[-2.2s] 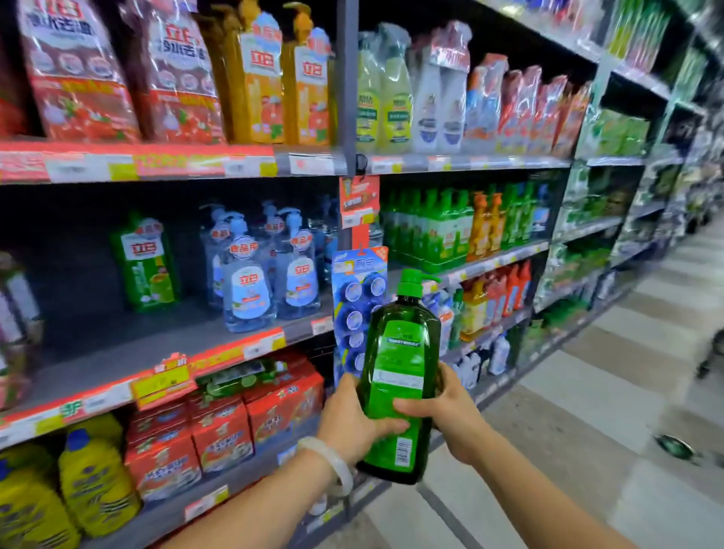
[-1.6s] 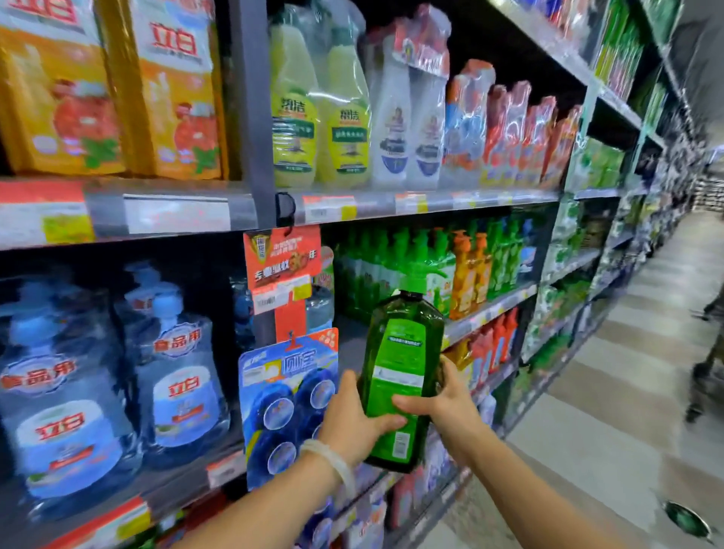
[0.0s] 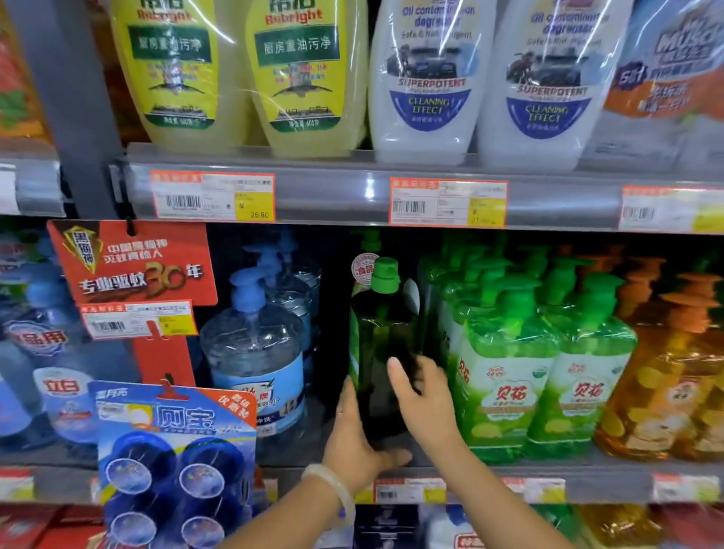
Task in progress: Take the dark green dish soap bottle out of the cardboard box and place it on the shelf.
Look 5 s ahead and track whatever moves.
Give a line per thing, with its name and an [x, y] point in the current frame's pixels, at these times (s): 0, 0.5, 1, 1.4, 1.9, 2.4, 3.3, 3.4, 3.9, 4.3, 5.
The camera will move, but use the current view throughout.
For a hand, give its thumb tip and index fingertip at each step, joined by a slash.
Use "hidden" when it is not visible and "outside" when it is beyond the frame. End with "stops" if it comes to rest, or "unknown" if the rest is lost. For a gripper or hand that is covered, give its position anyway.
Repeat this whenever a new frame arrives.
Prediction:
dark green dish soap bottle: [382, 351] [381, 340] [378, 334] [373, 333] stops
left hand: [409, 450]/[371, 372] [393, 406]/[350, 358] [369, 390]/[356, 355] [367, 385]/[352, 356] [315, 502]/[326, 477] outside unknown
right hand: [386, 365]/[399, 358] [395, 388]/[408, 358] [366, 380]/[400, 344] [362, 371]/[402, 341] [324, 463]/[330, 435] outside unknown

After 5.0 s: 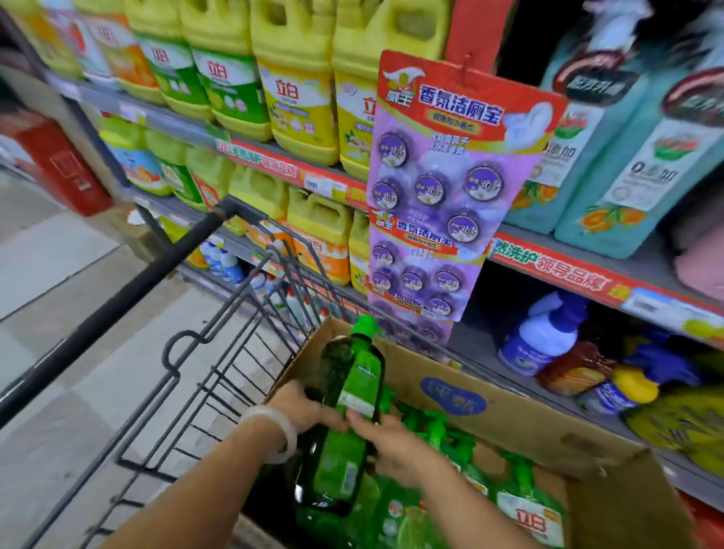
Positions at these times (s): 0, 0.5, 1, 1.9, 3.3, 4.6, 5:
dark green dish soap bottle: [342, 419] outside hidden hidden hidden hidden hidden
left hand: [347, 433]/[331, 406] outside/[710, 522] unknown
right hand: [330, 420]/[340, 417] outside/[714, 531] unknown

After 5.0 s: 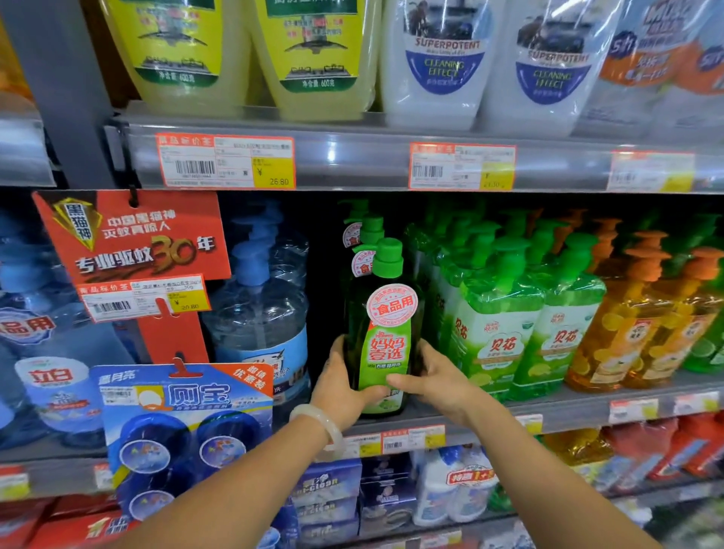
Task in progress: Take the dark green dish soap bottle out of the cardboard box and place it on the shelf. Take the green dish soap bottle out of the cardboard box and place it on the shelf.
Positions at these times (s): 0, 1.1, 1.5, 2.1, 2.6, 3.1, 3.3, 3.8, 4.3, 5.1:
left hand: [391, 389]/[347, 332] [293, 521]/[285, 465] outside unknown
right hand: [381, 381]/[394, 341] [309, 500]/[323, 448] outside unknown

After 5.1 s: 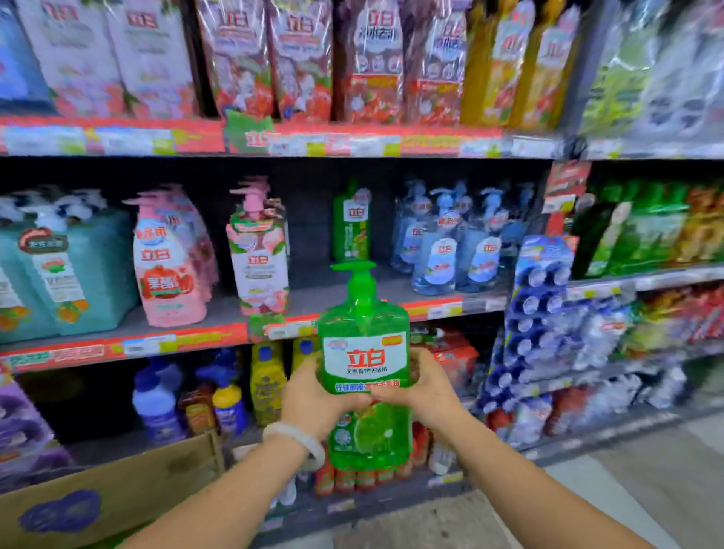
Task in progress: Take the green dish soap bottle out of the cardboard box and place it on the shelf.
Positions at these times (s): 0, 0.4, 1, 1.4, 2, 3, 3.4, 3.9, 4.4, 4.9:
green lime dish soap pump bottle: [365, 379] [374, 284] [335, 247] [330, 239] [324, 235] stops
left hand: [378, 407]/[342, 365] [380, 305]/[353, 270] [343, 260]/[323, 242] [336, 252]/[311, 232] [329, 246]/[306, 234] [331, 262]/[311, 258] [330, 286]/[325, 273] [285, 379]/[278, 356] outside outside
right hand: [370, 396]/[394, 355] [378, 301]/[396, 272] [336, 261]/[348, 240] [334, 250]/[345, 234] [331, 248]/[338, 238] [343, 268]/[345, 253] [342, 281]/[341, 265] [305, 379]/[294, 361] [144, 526]/[135, 495] outside

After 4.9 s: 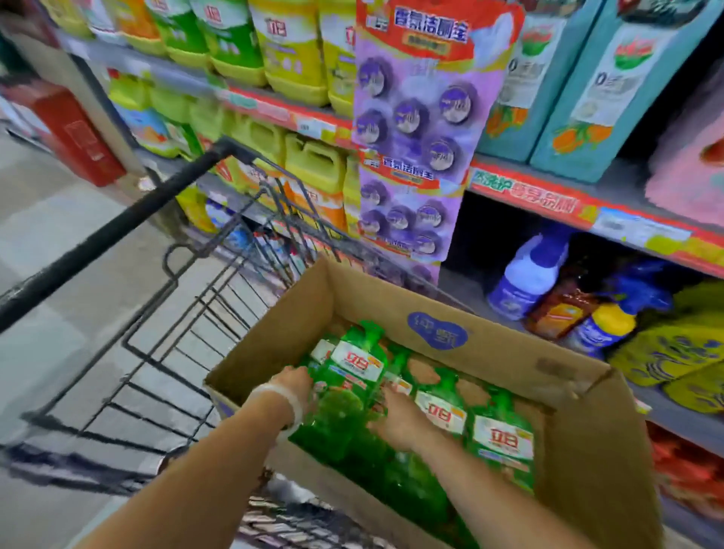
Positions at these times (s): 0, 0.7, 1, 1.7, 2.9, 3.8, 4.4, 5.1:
green lime dish soap pump bottle: [343, 393] [345, 396] [397, 381] hidden outside outside outside outside
left hand: [311, 395]/[304, 381] [341, 410]/[331, 384] [385, 403]/[377, 372] outside outside outside outside outside
right hand: [363, 423]/[372, 385] [338, 390]/[368, 396] [393, 384]/[415, 378] unknown

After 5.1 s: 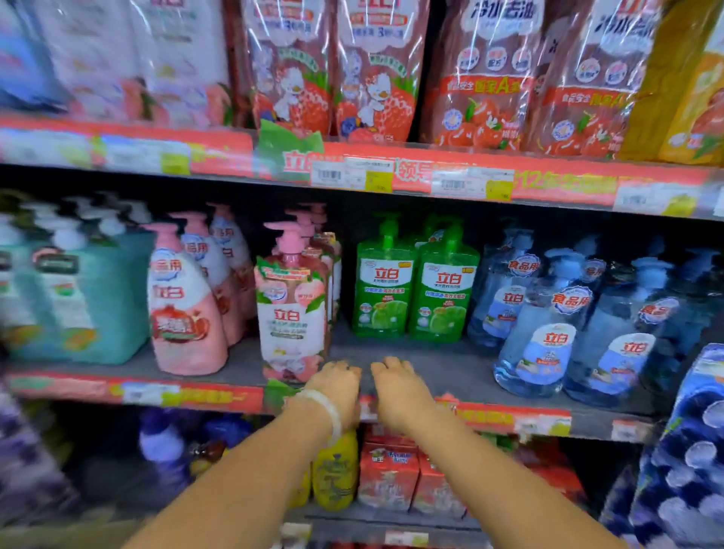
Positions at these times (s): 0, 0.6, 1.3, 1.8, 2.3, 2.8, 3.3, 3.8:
green lime dish soap pump bottle: hidden outside outside outside outside outside outside [380, 473]
left hand: [352, 396]/[348, 376] outside outside outside unknown
right hand: [381, 394]/[377, 366] outside outside outside outside outside outside [380, 521]/[415, 511]

